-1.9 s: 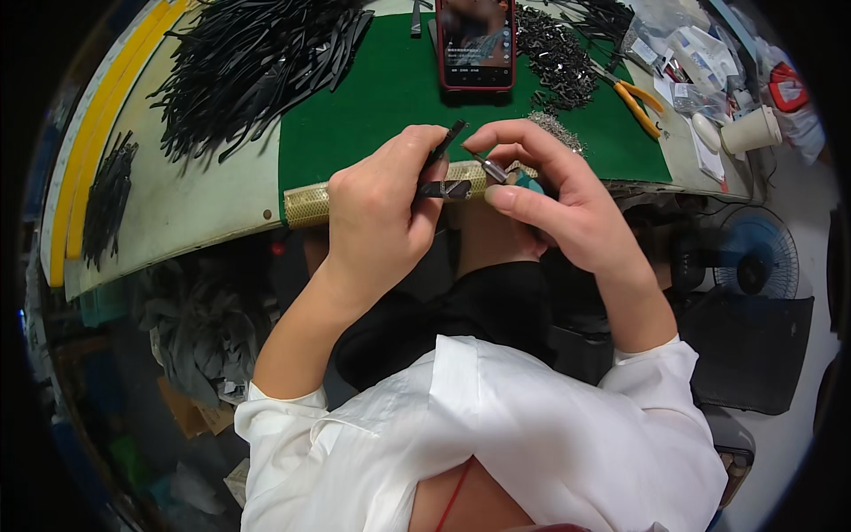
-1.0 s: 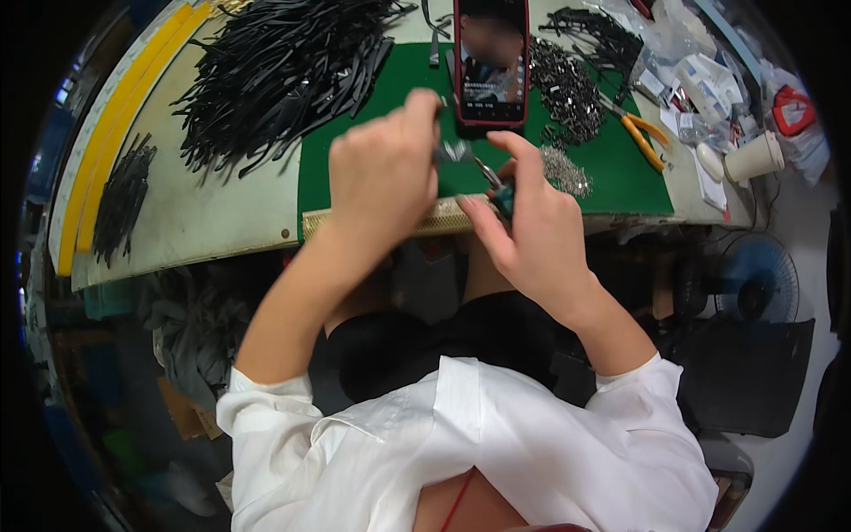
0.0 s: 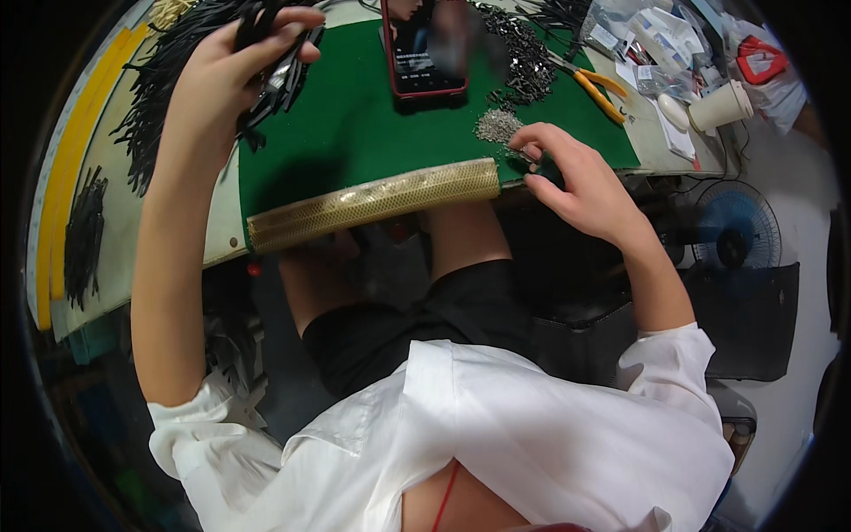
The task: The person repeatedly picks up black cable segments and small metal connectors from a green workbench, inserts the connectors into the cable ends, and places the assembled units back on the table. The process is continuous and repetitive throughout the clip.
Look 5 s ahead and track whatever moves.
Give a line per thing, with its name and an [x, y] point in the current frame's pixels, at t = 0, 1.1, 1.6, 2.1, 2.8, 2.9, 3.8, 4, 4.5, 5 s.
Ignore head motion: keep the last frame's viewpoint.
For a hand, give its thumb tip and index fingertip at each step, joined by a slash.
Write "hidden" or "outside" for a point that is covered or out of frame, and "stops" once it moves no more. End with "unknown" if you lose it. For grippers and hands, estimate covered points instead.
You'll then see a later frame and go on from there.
teal-handled small screwdriver: [535, 164] [524, 163] [453, 199] [441, 212] [527, 164] [546, 158] [533, 161] [532, 162] [531, 163] [522, 160]
bunch of black plastic strips: [269, 37] [320, 169] [374, 203] [378, 208] [262, 113] [264, 112] [298, 148] [307, 148] [307, 152] [325, 157]
left hand: [282, 43]/[311, 30] [339, 184]/[354, 148] [360, 215]/[375, 153] [358, 212]/[372, 160] [266, 120]/[250, 115] [269, 117]/[252, 116] [323, 159]/[323, 156] [335, 160]/[335, 147] [331, 162]/[337, 135] [338, 163]/[340, 133]
right hand: [534, 178]/[521, 143] [526, 171]/[505, 144] [432, 204]/[406, 158] [424, 180]/[410, 170] [499, 170]/[510, 116] [519, 161]/[527, 115] [529, 171]/[517, 146] [528, 174]/[515, 148] [527, 174]/[512, 150] [523, 168]/[505, 144]

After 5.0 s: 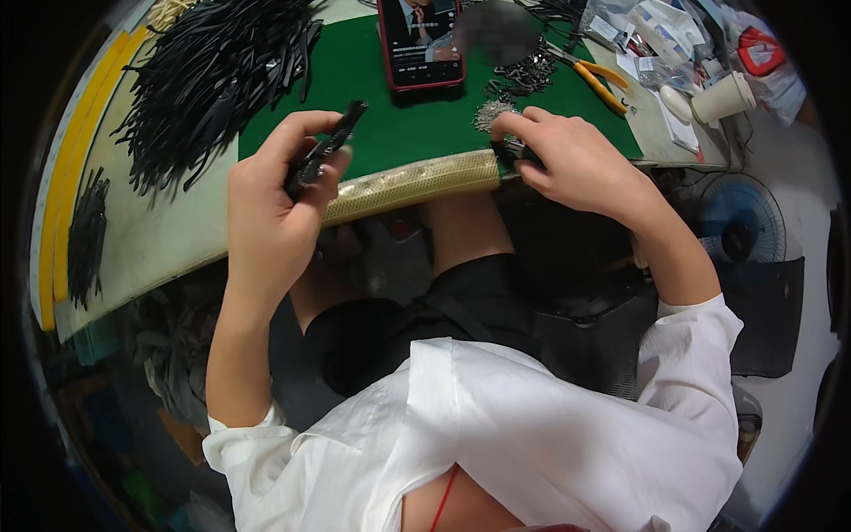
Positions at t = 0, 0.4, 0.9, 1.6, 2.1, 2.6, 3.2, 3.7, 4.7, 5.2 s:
teal-handled small screwdriver: [523, 152] [464, 175] [449, 187] [469, 179] [498, 176] [510, 172] [561, 154] [530, 160] stops
bunch of black plastic strips: [322, 152] [380, 167] [383, 182] [325, 95] [303, 63] [289, 123] [266, 90] [331, 175] [345, 176] [345, 178]
left hand: [335, 157]/[336, 127] [369, 179]/[380, 120] [368, 186]/[377, 137] [307, 42]/[305, 45] [292, 84]/[271, 78] [303, 132]/[276, 115] [274, 86]/[259, 76] [357, 184]/[359, 159] [367, 187]/[368, 179] [364, 192]/[370, 171]
right hand: [524, 160]/[505, 136] [441, 172]/[416, 131] [430, 152]/[415, 141] [437, 190]/[447, 130] [468, 186]/[470, 148] [481, 178]/[482, 141] [547, 162]/[544, 130] [521, 172]/[507, 146] [533, 169]/[520, 147] [528, 169]/[516, 144]

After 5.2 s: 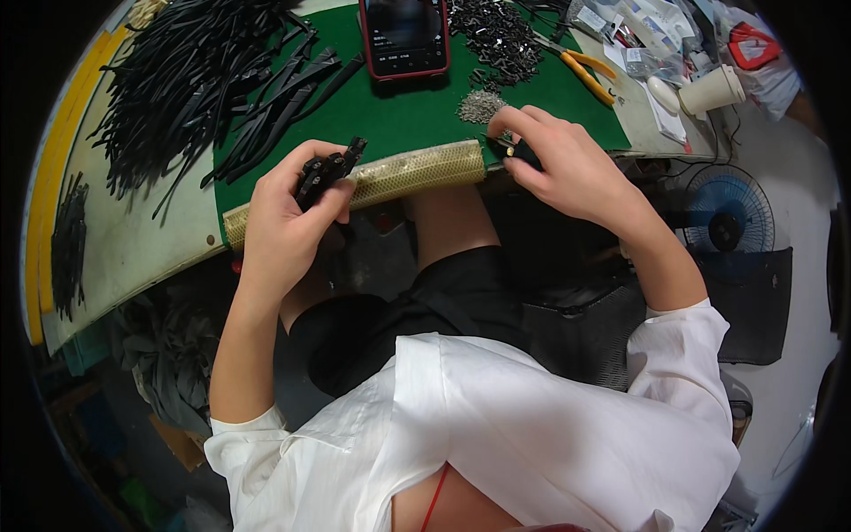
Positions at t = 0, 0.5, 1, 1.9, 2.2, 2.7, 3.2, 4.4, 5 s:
teal-handled small screwdriver: [520, 152] [509, 144] [443, 182] [428, 190] [502, 161] [513, 155] [529, 144] [520, 149] [515, 148]
bunch of black plastic strips: [324, 172] [336, 171] [371, 179] [329, 120] [326, 67] [269, 22] [287, 155] [313, 153] [313, 153]
left hand: [345, 186]/[350, 163] [358, 182]/[356, 163] [354, 180]/[366, 136] [302, 146]/[305, 109] [307, 77]/[292, 63] [289, 30]/[271, 33] [312, 164]/[312, 129] [339, 165]/[339, 138] [339, 166]/[341, 140]
right hand: [515, 159]/[502, 134] [509, 152]/[490, 126] [422, 187]/[392, 142] [416, 175]/[410, 136] [479, 164]/[474, 127] [503, 166]/[491, 139] [522, 157]/[513, 129] [515, 158]/[499, 135] [508, 158]/[493, 129]

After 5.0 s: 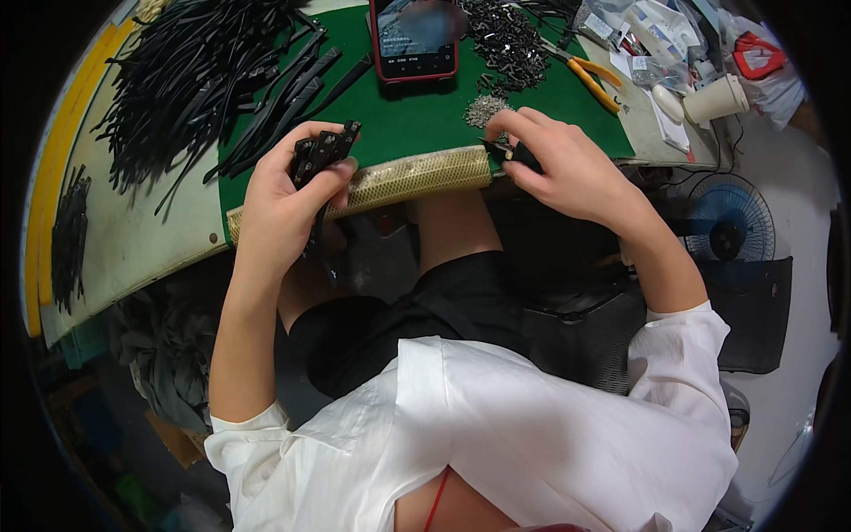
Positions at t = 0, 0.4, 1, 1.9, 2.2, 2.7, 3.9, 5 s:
teal-handled small screwdriver: [520, 154] [508, 150] [454, 180] [477, 175] [549, 154] [533, 160] [521, 153] [445, 195]
bunch of black plastic strips: [319, 154] [327, 156] [380, 178] [342, 80] [350, 70] [267, 17] [319, 150] [382, 195]
left hand: [345, 168]/[347, 143] [353, 169]/[352, 140] [360, 181]/[376, 131] [315, 104]/[319, 77] [333, 85]/[317, 77] [307, 17]/[297, 22] [349, 156]/[343, 117] [356, 193]/[367, 133]
right hand: [513, 164]/[498, 135] [510, 159]/[489, 131] [435, 195]/[406, 139] [445, 183]/[457, 122] [526, 157]/[531, 118] [525, 172]/[513, 146] [513, 161]/[494, 131] [427, 157]/[415, 141]

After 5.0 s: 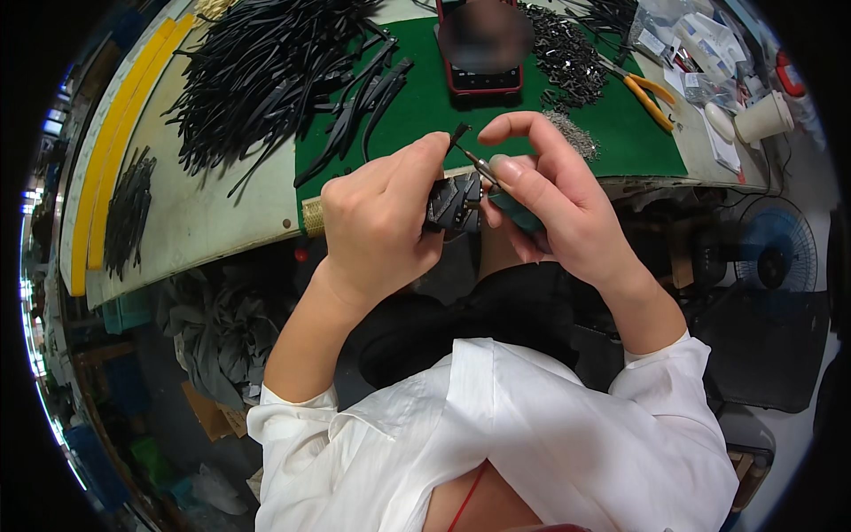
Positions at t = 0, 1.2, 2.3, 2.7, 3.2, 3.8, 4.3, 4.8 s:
teal-handled small screwdriver: [511, 201] [602, 174] [580, 164] [522, 170] [521, 193] [552, 177] [609, 165] [600, 174]
bunch of black plastic strips: [453, 197] [321, 70] [409, 143] [438, 169] [444, 187] [343, 90] [344, 89] [359, 108]
left hand: [429, 194]/[443, 140] [353, 80]/[361, 71] [418, 145]/[419, 105] [428, 179]/[444, 116] [420, 179]/[447, 122] [336, 100]/[333, 69] [358, 105]/[337, 97] [388, 116]/[392, 81]
right hand: [496, 165]/[486, 150] [592, 184]/[584, 157] [573, 172]/[551, 142] [503, 170]/[474, 125] [507, 148]/[480, 140] [529, 177]/[525, 145] [593, 168]/[593, 135] [593, 182]/[580, 157]

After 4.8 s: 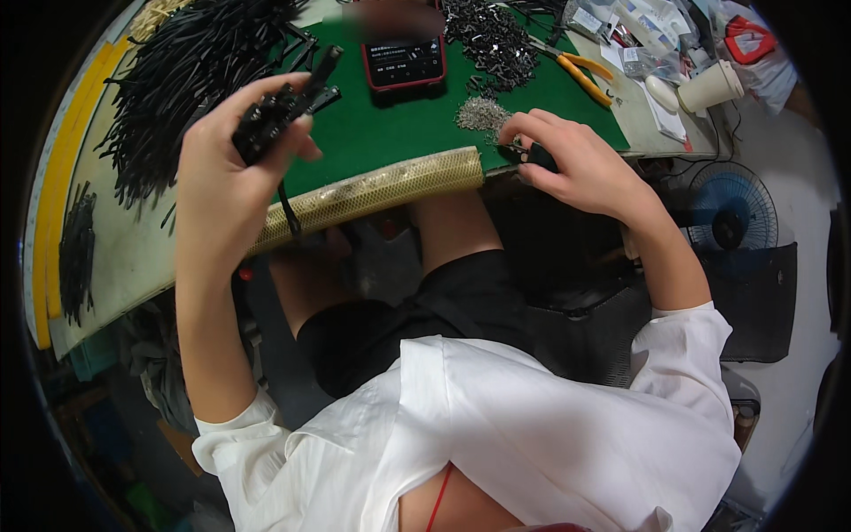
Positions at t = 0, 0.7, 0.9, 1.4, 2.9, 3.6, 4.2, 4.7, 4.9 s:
teal-handled small screwdriver: [535, 156] [512, 152] [509, 150] [441, 177] [548, 137] [528, 149] [522, 149] [499, 146] [503, 148]
bunch of black plastic strips: [273, 120] [293, 146] [299, 152] [364, 175] [312, 72] [266, 105] [253, 161] [273, 162] [300, 167]
left hand: [301, 124]/[305, 87] [325, 153]/[327, 113] [336, 153]/[330, 118] [350, 179]/[355, 119] [314, 85]/[293, 76] [294, 117]/[285, 100] [293, 162]/[286, 117] [313, 165]/[303, 119] [330, 169]/[318, 127]
right hand: [527, 165]/[511, 141] [511, 160]/[492, 137] [509, 160]/[489, 136] [419, 182]/[389, 134] [523, 141]/[527, 108] [522, 160]/[510, 135] [518, 158]/[499, 135] [500, 157]/[477, 130] [503, 157]/[480, 129]

